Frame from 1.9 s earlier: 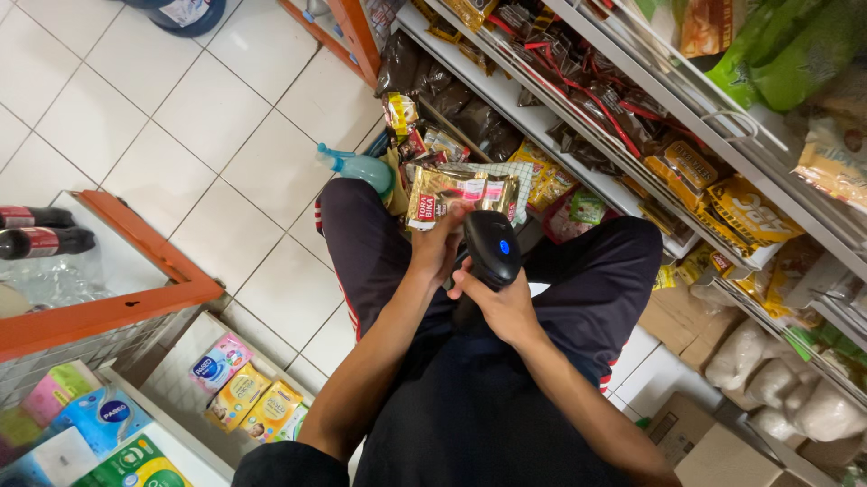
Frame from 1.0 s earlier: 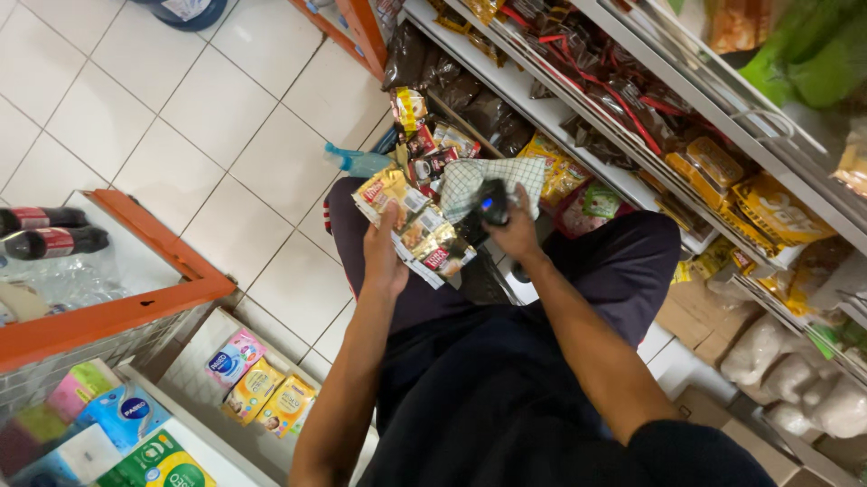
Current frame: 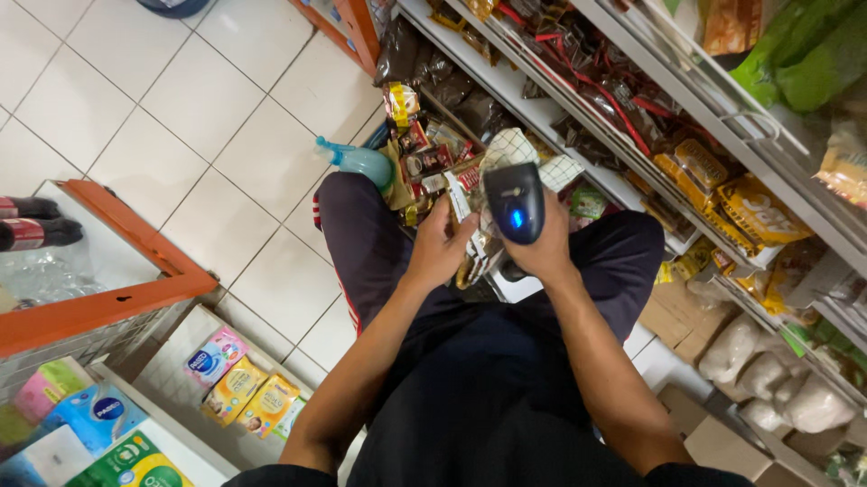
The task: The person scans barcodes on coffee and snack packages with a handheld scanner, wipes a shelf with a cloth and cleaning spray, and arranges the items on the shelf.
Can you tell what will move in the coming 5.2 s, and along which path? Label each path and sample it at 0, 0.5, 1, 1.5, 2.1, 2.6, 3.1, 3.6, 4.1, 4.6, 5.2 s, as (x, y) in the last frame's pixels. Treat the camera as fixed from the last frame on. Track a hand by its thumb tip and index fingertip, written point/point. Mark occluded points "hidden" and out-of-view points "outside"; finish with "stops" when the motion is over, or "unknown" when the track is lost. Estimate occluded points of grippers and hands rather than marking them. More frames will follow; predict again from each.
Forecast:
black handheld barcode scanner: (515, 203) (577, 231) (508, 225) (505, 215) (476, 223) (474, 180) hidden hidden hidden hidden (517, 362)
gold Torabika coffee sachets: (467, 223) (433, 192) (460, 216) (460, 201) (432, 203) (387, 208) (421, 220) (550, 225) (716, 143) outside outside
green-checked white cloth: (528, 160) (494, 212) (479, 224) (482, 190) (454, 222) (447, 190) (534, 267) stops
left hand: (472, 220)/(465, 196) (399, 181)/(434, 177) (428, 182)/(420, 168) (466, 197)/(450, 171) (426, 179)/(444, 167) (368, 193)/(389, 180) (397, 201)/(425, 198) (513, 191)/(514, 177) (691, 160)/(669, 67) outside outside
right hand: (498, 220)/(515, 181) (532, 262)/(540, 228) (482, 251)/(493, 223) (476, 230)/(489, 209) (458, 241)/(469, 216) (465, 202)/(479, 182) (470, 202)/(472, 185) (561, 204)/(593, 153) (708, 184)/(797, 120) (859, 119)/outside outside

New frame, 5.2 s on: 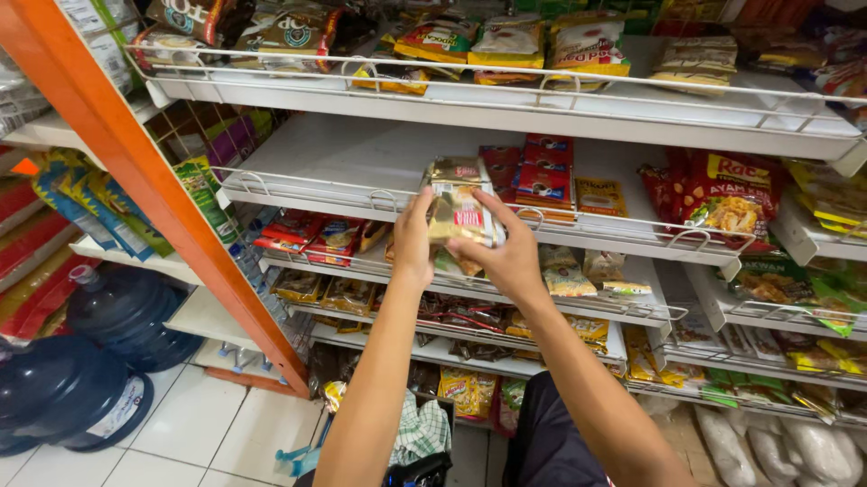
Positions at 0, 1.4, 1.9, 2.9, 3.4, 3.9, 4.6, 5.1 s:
black handheld barcode scanner: (413, 473) (413, 473) hidden hidden (433, 465) (402, 434) (446, 447) (459, 421)
gold Torabika coffee sachets: (461, 214) (438, 166) hidden hidden hidden hidden hidden hidden
green-checked white cloth: (421, 430) (421, 430) (421, 430) (424, 414) (453, 389) (452, 389) (372, 414) (372, 414)
left hand: (425, 190)/(439, 191) (431, 214)/(415, 187) (429, 362)/(422, 350) (449, 440)/(449, 441) (423, 482)/(422, 456) (414, 458)/(401, 445) (428, 474)/(426, 441) (449, 473)/(416, 438)
right hand: (449, 247)/(477, 194) (453, 216)/(459, 192) (440, 340)/(440, 331) (451, 439)/(452, 418) (482, 398)/(483, 386) (481, 386)/(482, 378) (456, 401)/(437, 435) (476, 441)/(478, 437)

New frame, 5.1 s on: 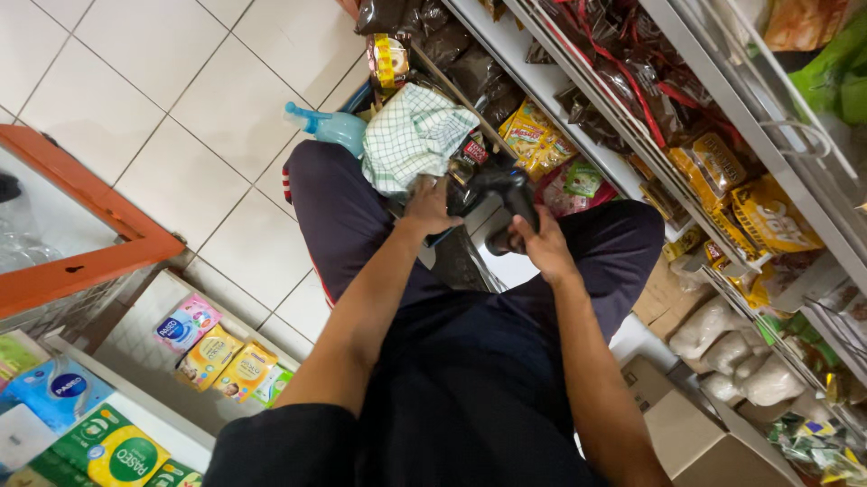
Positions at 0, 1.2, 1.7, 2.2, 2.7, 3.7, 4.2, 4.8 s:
black handheld barcode scanner: (507, 189) (534, 183) (562, 170) (571, 182) (531, 171) (551, 172) (604, 161) (588, 142)
black Torabika coffee sachets: (466, 165) (450, 199) (479, 199) (449, 195) (477, 201) (477, 242) (487, 217) (511, 243)
left hand: (463, 224)/(444, 171) (436, 184)/(433, 184) (485, 216)/(474, 188) (357, 173)/(368, 125) (451, 212)/(466, 169) (462, 211)/(470, 203) (461, 193)/(464, 183) (491, 218)/(466, 218)
right hand: (515, 221)/(519, 217) (508, 208)/(508, 208) (513, 207)/(526, 199) (520, 207)/(531, 205) (502, 207)/(495, 204) (495, 226)/(506, 208) (520, 209)/(547, 192) (527, 221)/(543, 196)

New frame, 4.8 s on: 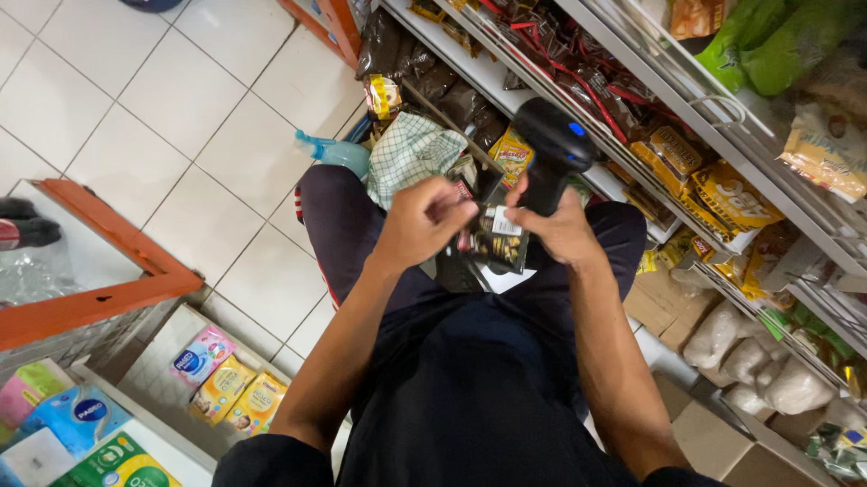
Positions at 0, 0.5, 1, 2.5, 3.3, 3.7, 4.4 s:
black handheld barcode scanner: (553, 142) (550, 152) (516, 235) (522, 157) (469, 228) (497, 194) (528, 178)
black Torabika coffee sachets: (493, 233) (481, 217) (463, 197) (460, 192) (444, 205) (448, 206) (468, 188)
left hand: (472, 207)/(452, 211) (473, 206)/(467, 206) (451, 194)/(448, 186) (447, 188)/(450, 191) (433, 184)/(435, 200) (439, 182)/(442, 188) (466, 212)/(460, 206)
right hand: (508, 215)/(520, 192) (509, 202)/(522, 187) (496, 256)/(509, 235) (486, 175)/(499, 163) (486, 262)/(481, 225) (478, 214)/(495, 183) (491, 193)/(505, 181)

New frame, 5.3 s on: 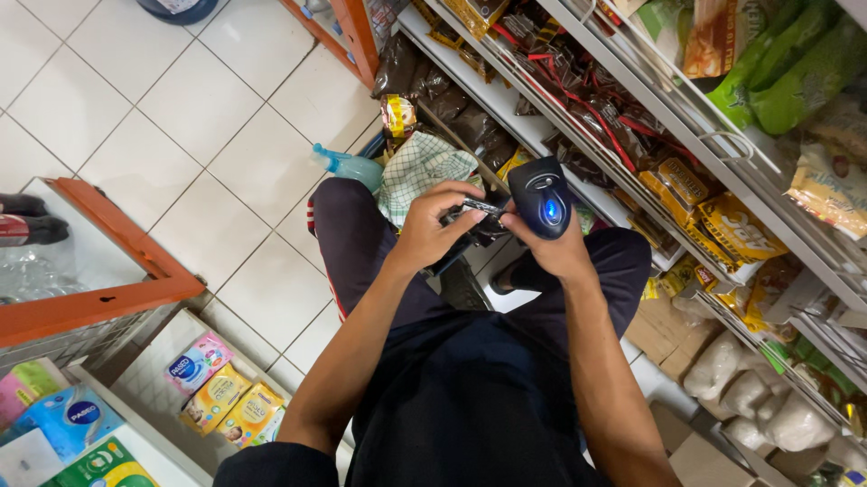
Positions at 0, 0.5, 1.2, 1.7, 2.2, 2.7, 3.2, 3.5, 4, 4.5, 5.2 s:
black handheld barcode scanner: (540, 198) (576, 183) (550, 200) (522, 231) (539, 210) (504, 251) (505, 250) (548, 218) (577, 196) (541, 211) (562, 203)
black Torabika coffee sachets: (480, 212) (498, 221) (465, 210) (465, 214) (484, 193) (481, 186) (488, 189) (494, 198) (508, 196) (470, 221) (494, 226)
left hand: (479, 216)/(473, 213) (488, 234)/(483, 215) (461, 199)/(460, 203) (470, 207)/(459, 209) (460, 184)/(477, 192) (474, 167)/(479, 176) (480, 173)/(485, 183) (480, 180)/(487, 183) (482, 235)/(485, 217) (472, 199)/(469, 190) (490, 245)/(479, 193)
right hand: (503, 218)/(511, 206) (527, 206)/(543, 188) (521, 224)/(530, 215) (507, 260)/(522, 246) (509, 227)/(524, 212) (516, 278)/(520, 254) (515, 276)/(518, 245) (510, 229)/(526, 215) (530, 209)/(549, 198) (500, 223)/(519, 206) (512, 224)/(528, 202)

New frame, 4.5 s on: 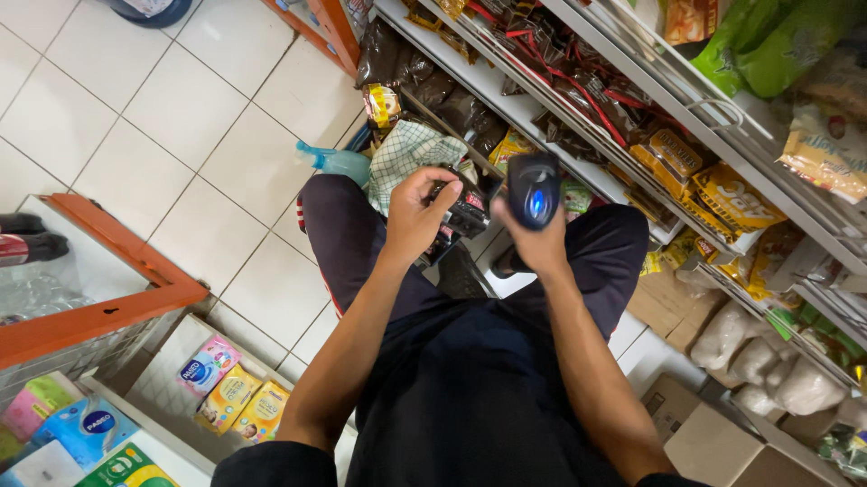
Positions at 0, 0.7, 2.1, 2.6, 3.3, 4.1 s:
black handheld barcode scanner: (534, 191) (554, 181) (526, 194) (555, 194) (514, 229) (529, 208)
black Torabika coffee sachets: (461, 207) (486, 210) (478, 184) (496, 180) (473, 170) (468, 177)
left hand: (460, 184)/(457, 176) (482, 230)/(469, 178) (473, 196)/(460, 148) (495, 180)/(475, 144) (453, 161)/(467, 159) (453, 168)/(464, 167)
right hand: (492, 206)/(511, 187) (504, 207)/(520, 183) (491, 209)/(506, 197) (516, 206)/(530, 192) (521, 260)/(524, 226) (511, 230)/(524, 200)

